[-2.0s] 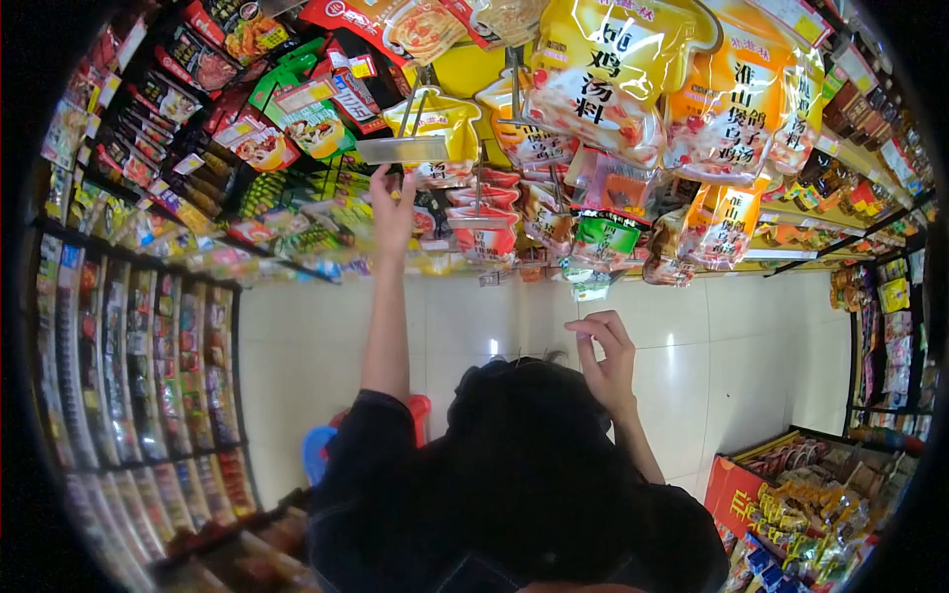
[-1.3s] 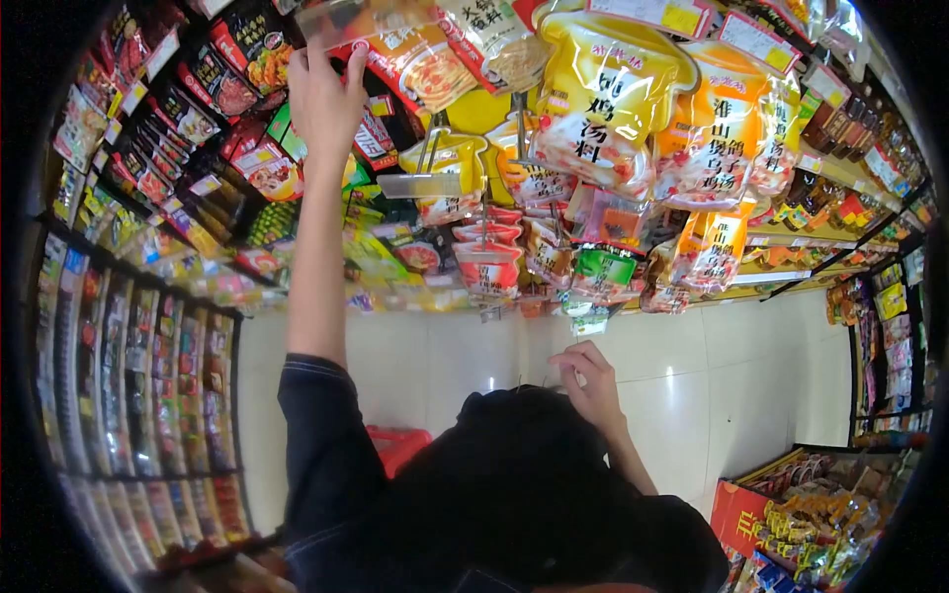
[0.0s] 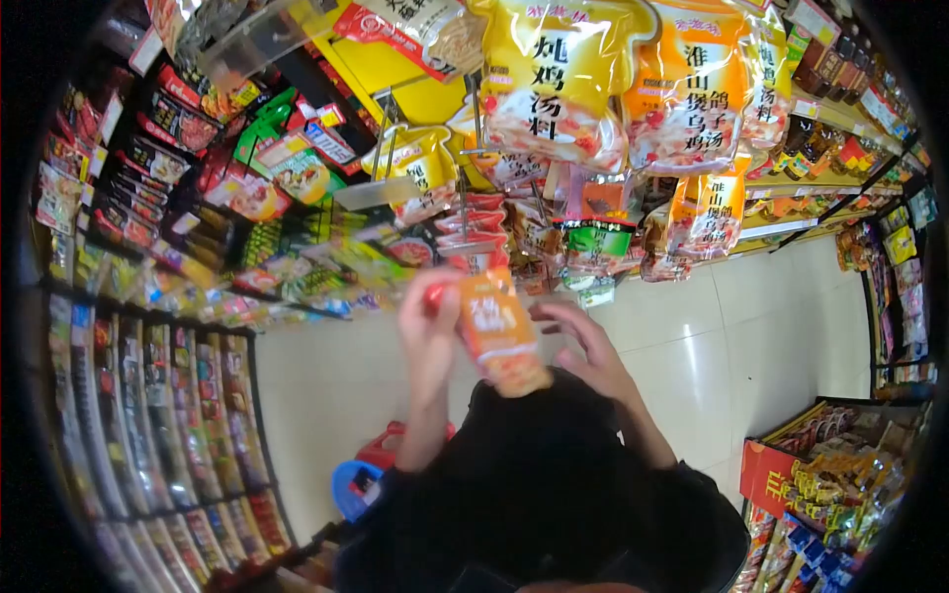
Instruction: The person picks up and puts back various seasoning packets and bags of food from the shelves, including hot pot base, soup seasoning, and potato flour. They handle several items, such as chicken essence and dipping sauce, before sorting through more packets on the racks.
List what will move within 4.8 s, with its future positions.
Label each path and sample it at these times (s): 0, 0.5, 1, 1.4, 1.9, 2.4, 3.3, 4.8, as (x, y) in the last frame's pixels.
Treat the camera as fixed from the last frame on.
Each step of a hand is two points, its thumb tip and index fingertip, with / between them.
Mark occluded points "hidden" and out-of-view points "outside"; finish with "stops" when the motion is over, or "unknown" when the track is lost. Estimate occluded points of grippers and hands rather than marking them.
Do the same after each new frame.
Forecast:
orange hot pot dipping sauce pouch: (495, 329) (500, 206) (487, 201) (495, 192) (496, 200) (487, 189) (447, 132) (447, 132)
left hand: (452, 289)/(455, 283) (475, 173)/(470, 165) (453, 154)/(442, 151) (469, 171)/(449, 153) (479, 168)/(466, 165) (468, 152)/(461, 150) (468, 210)/(459, 176) (366, 1)/outside
right hand: (553, 344)/(544, 314) (518, 227)/(519, 214) (506, 212)/(508, 202) (509, 197)/(510, 191) (518, 209)/(522, 204) (508, 198)/(512, 191) (511, 296)/(505, 270) (536, 336)/(527, 327)

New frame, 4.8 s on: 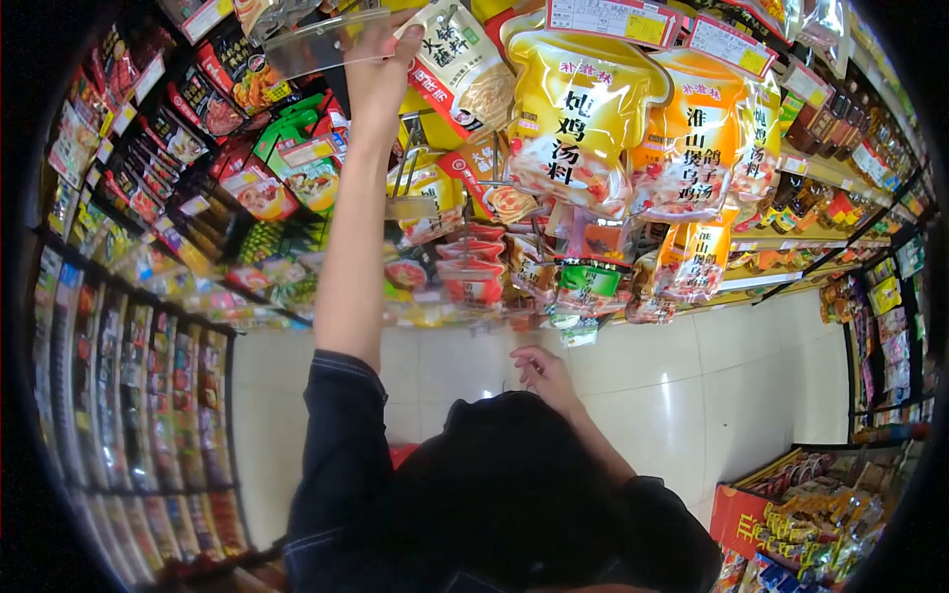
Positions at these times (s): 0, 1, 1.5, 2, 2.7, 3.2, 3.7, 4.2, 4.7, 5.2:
cream hot pot dipping sauce pouch: (457, 70) (453, 111) (451, 117) (501, 303) (494, 226) (487, 223) (488, 221) (489, 218) (485, 200) (479, 175)
left hand: (419, 27)/(413, 14) (389, 49)/(386, 31) (386, 47)/(409, 27) (471, 280)/(469, 271) (483, 198)/(477, 192) (479, 180)/(473, 176) (482, 185)/(472, 183) (484, 185)/(477, 184) (483, 162)/(467, 174) (399, 233)/(374, 222)
right hand: (523, 364)/(515, 354) (518, 367)/(508, 360) (521, 365)/(512, 358) (550, 299)/(531, 282) (511, 219)/(513, 206) (510, 198)/(505, 192) (506, 195)/(503, 193) (504, 190)/(503, 190) (509, 183)/(513, 169) (495, 193)/(511, 186)

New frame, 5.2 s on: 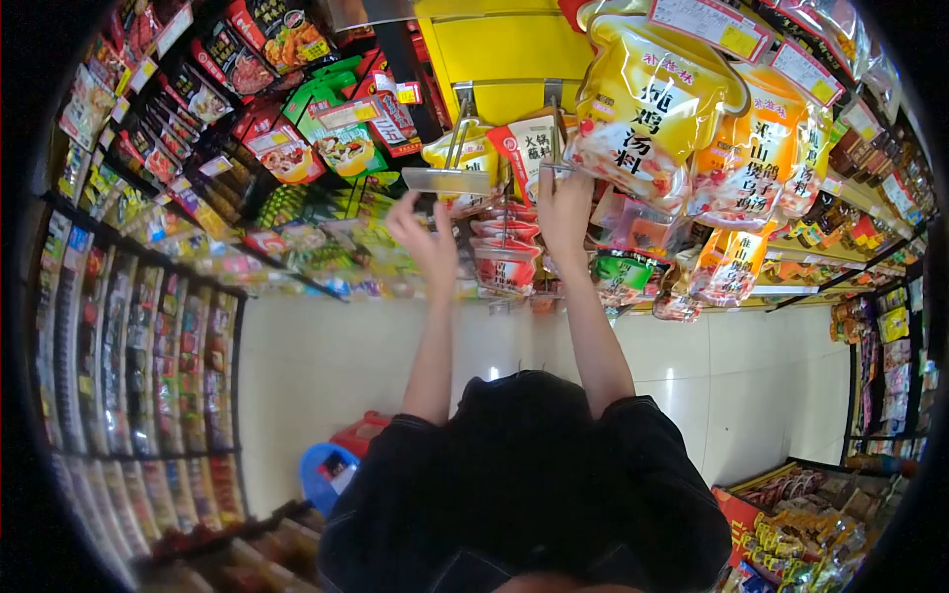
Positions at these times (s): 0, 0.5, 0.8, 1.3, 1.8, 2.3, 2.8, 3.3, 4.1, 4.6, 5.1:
yellow chicken soup seasoning packet: (463, 163) (437, 191) (439, 254) (551, 250) (544, 224) (531, 199) (546, 195) (546, 196) hidden hidden hidden
left hand: (440, 206)/(415, 193) (402, 173)/(400, 179) (404, 208)/(404, 217) (537, 212)/(536, 194) (545, 172)/(542, 167) (544, 134)/(538, 128) (539, 133)/(529, 121) (548, 360)/(557, 345) (442, 376)/(452, 333) (308, 311)/(306, 277) (229, 327)/(232, 306)
right hand: (545, 175)/(560, 169) (524, 274)/(529, 241) (519, 247)/(522, 213) (568, 208)/(573, 197) (564, 176)/(564, 175) (560, 158)/(565, 147) (510, 302)/(505, 276) (462, 356)/(438, 377) (302, 395)/(303, 411) (239, 338)/(243, 348) (180, 376)/(184, 383)

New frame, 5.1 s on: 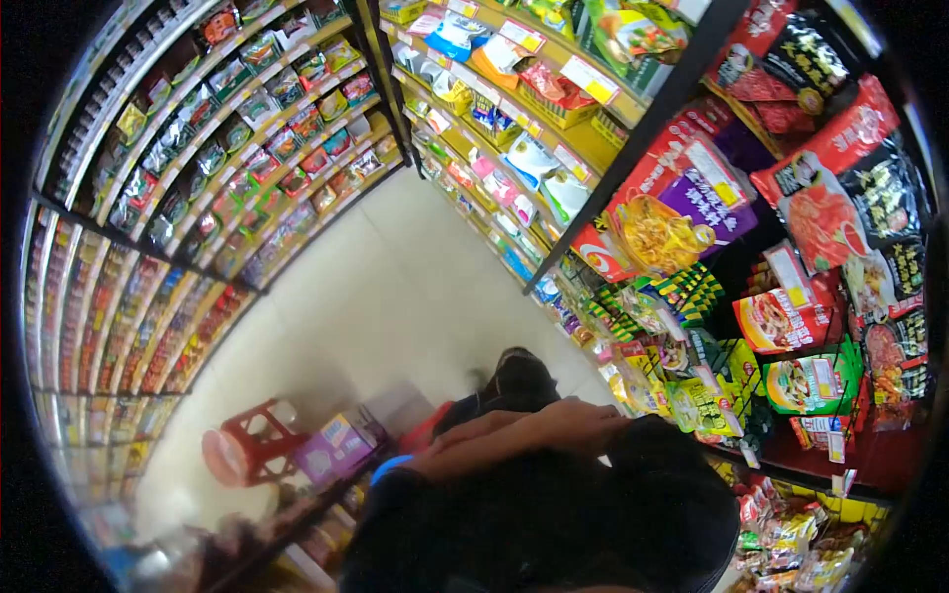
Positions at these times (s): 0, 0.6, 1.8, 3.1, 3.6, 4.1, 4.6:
yellow chicken essence bag: hidden outside outside outside outside (445, 49) (415, 46)
left hand: (601, 448)/(624, 422) (523, 296)/(553, 271) (382, 233)/(397, 234) (453, 43)/(460, 36) (466, 63)/(473, 61) (432, 76)/(448, 69) (407, 70)/(418, 57)
right hand: (415, 411)/(398, 408) (382, 252)/(366, 258) (403, 94)/(404, 87) (556, 4)/(568, 7) (549, 3)/(552, 19) (439, 76)/(441, 83) (494, 56)/(507, 66)

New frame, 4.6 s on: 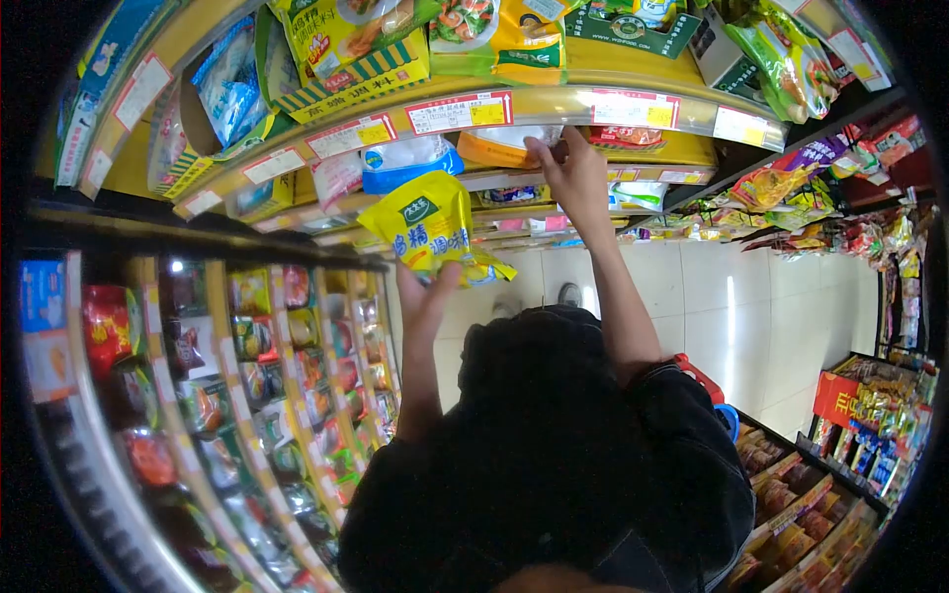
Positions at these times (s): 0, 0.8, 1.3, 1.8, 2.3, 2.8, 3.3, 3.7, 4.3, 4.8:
yellow chicken essence bag: (427, 230) (484, 171) (520, 137) (513, 148) (513, 148) (513, 148) (496, 144) (479, 143) (508, 141) (508, 141)
white and orange potato flour bag: (504, 145) (734, 191) (667, 14) stops
blue and white meat tenderizer bag: (409, 160) (409, 160) (409, 160) (409, 160) (414, 163) (414, 204) (436, 209) (440, 277) (514, 267) (647, 270)
left hand: (456, 266)/(421, 229) (533, 121)/(516, 103) (524, 140)/(479, 107) (450, 182)/(416, 159) (399, 167)/(365, 156) (368, 245)/(368, 226) (404, 258)/(402, 239) (401, 301)/(422, 268) (454, 301)/(443, 261) (412, 145)/(403, 130)
right hand: (533, 138)/(550, 135) (800, 239)/(785, 224) (706, 60)/(720, 80) (692, 160)/(720, 135) (560, 260)/(555, 252) (550, 259)/(544, 237) (484, 142)/(498, 113) (492, 149)/(503, 114) (503, 316)/(503, 265) (641, 290)/(651, 253)

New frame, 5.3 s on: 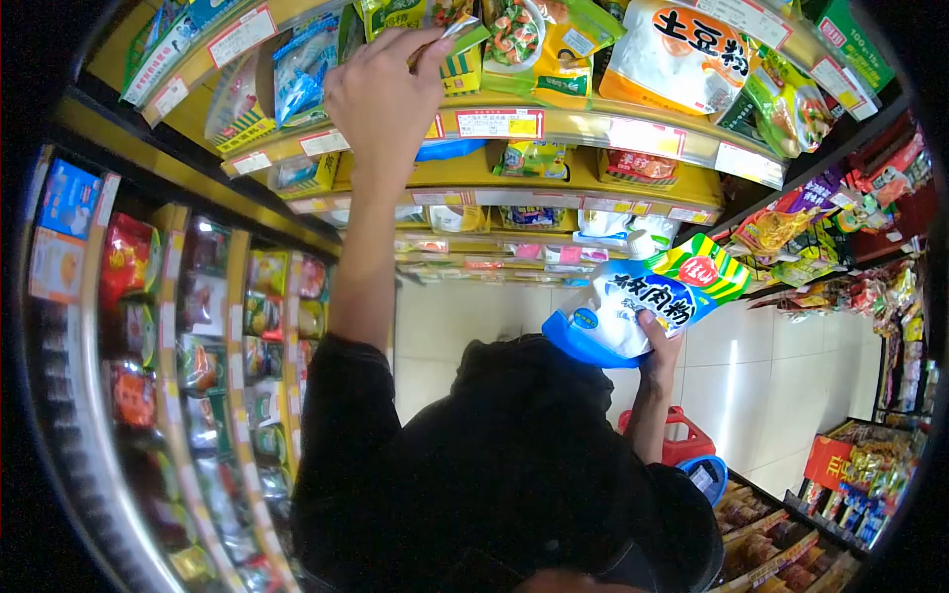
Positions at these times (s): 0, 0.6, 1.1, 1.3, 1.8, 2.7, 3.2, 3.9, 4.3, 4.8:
blue and white meat tenderizer bag: (645, 302) (668, 271) (430, 62) (424, 46) (415, 48) (408, 32) stops
green chicken seasoning packet: (420, 21) (426, 192) (477, 157) (480, 157) (451, 156) (456, 168) stops
left hand: (444, 43)/(431, 34) (400, 230)/(377, 243) (467, 182)/(471, 172) (468, 183)/(467, 169) (461, 183)/(456, 162) (458, 308)/(454, 307) (451, 404)/(454, 398) (526, 280)/(520, 280) (552, 176)/(538, 153) (551, 205)/(547, 182)
right hand: (642, 314)/(652, 284) (668, 286)/(682, 252) (425, 0)/(428, 4) outside outside (558, 283)/(549, 277) (624, 289)/(618, 283) (666, 258)/(662, 245) (657, 179)/(658, 169) (661, 206)/(670, 177)

